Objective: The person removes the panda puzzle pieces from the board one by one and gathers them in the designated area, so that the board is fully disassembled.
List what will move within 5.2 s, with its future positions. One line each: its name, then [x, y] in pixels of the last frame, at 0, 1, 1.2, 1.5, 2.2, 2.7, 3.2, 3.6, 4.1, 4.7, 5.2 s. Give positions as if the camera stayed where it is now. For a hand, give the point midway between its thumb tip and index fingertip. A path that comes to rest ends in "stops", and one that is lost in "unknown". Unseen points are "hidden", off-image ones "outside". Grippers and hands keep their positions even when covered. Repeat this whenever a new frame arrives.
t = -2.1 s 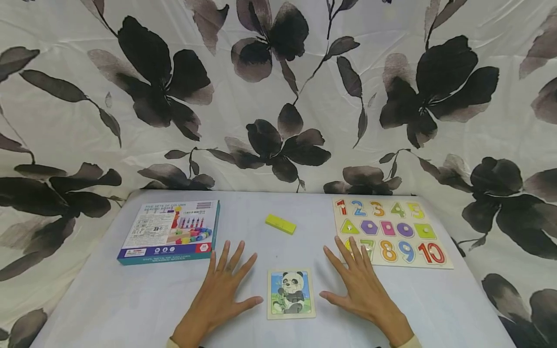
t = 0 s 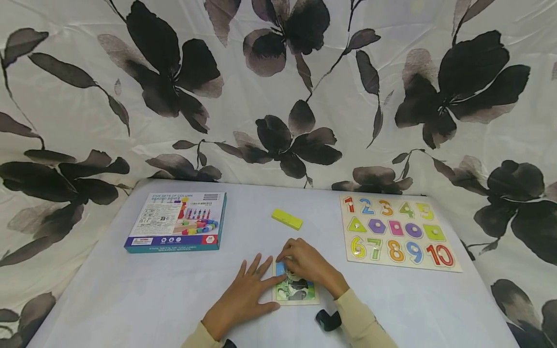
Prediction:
blue sky corner puzzle piece: [281, 269] [281, 268] [281, 268] [281, 268] [280, 267] [281, 267] [300, 257] [333, 268] [329, 270] [326, 272] [326, 273]
right hand: [272, 260] [274, 258] [274, 257] [273, 256] [272, 256] [271, 258] [295, 249] [325, 259] [322, 263] [319, 263] [342, 249]

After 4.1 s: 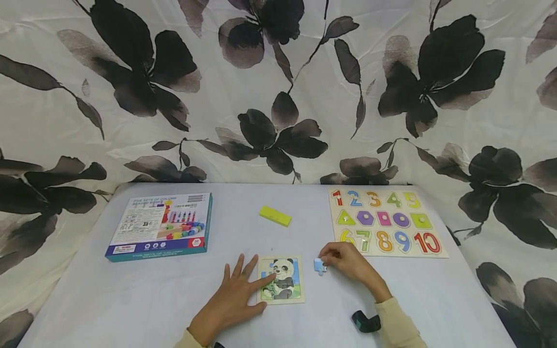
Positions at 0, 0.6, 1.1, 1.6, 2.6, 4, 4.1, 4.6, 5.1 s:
right hand: [312, 258] [309, 259] [331, 243] [333, 242] [267, 263] [270, 264] [270, 264] [270, 264] [273, 260]

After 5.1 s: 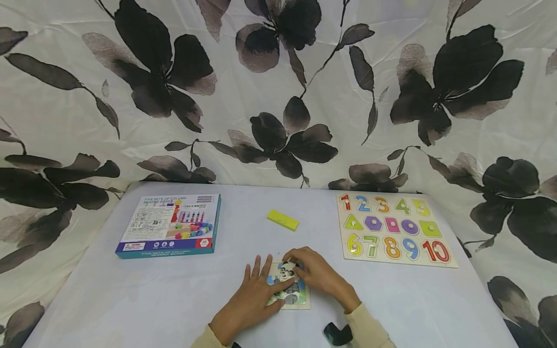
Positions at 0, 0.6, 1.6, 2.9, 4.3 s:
panda face puzzle piece: [288, 268] [294, 258] [345, 270] [341, 272] hidden
right hand: [280, 263] [289, 253] [339, 264] [338, 264] [288, 266]

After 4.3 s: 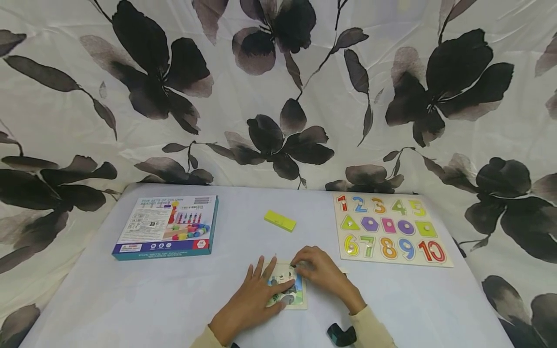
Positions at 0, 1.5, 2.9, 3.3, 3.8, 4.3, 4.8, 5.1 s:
panda ear corner puzzle piece: [297, 271] [297, 272] [297, 269] [317, 263] [358, 268] [361, 273] stops
right hand: [285, 266] [285, 271] [289, 264] [310, 256] [349, 260] [353, 265] stops

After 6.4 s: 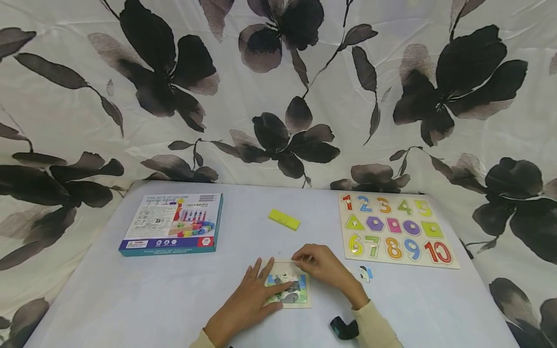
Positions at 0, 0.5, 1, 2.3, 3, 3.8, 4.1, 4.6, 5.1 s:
right hand: [286, 261] [270, 272] stops

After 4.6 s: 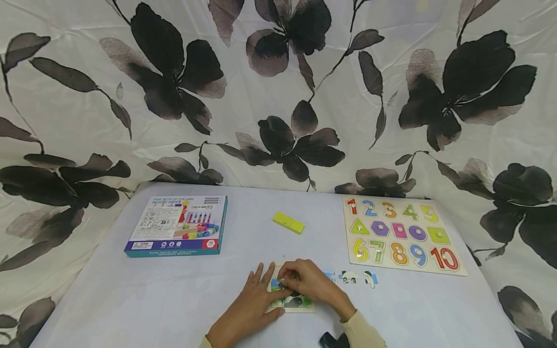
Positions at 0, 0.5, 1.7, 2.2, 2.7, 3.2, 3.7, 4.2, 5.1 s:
blue-green bamboo puzzle piece: [278, 285] [277, 285] [292, 279] [326, 277] [332, 293] [332, 296] [333, 297] [333, 298] hidden
right hand: [272, 280] [272, 279] [286, 270] [318, 270] [325, 285] [324, 288] [324, 288] [313, 280] [284, 275]

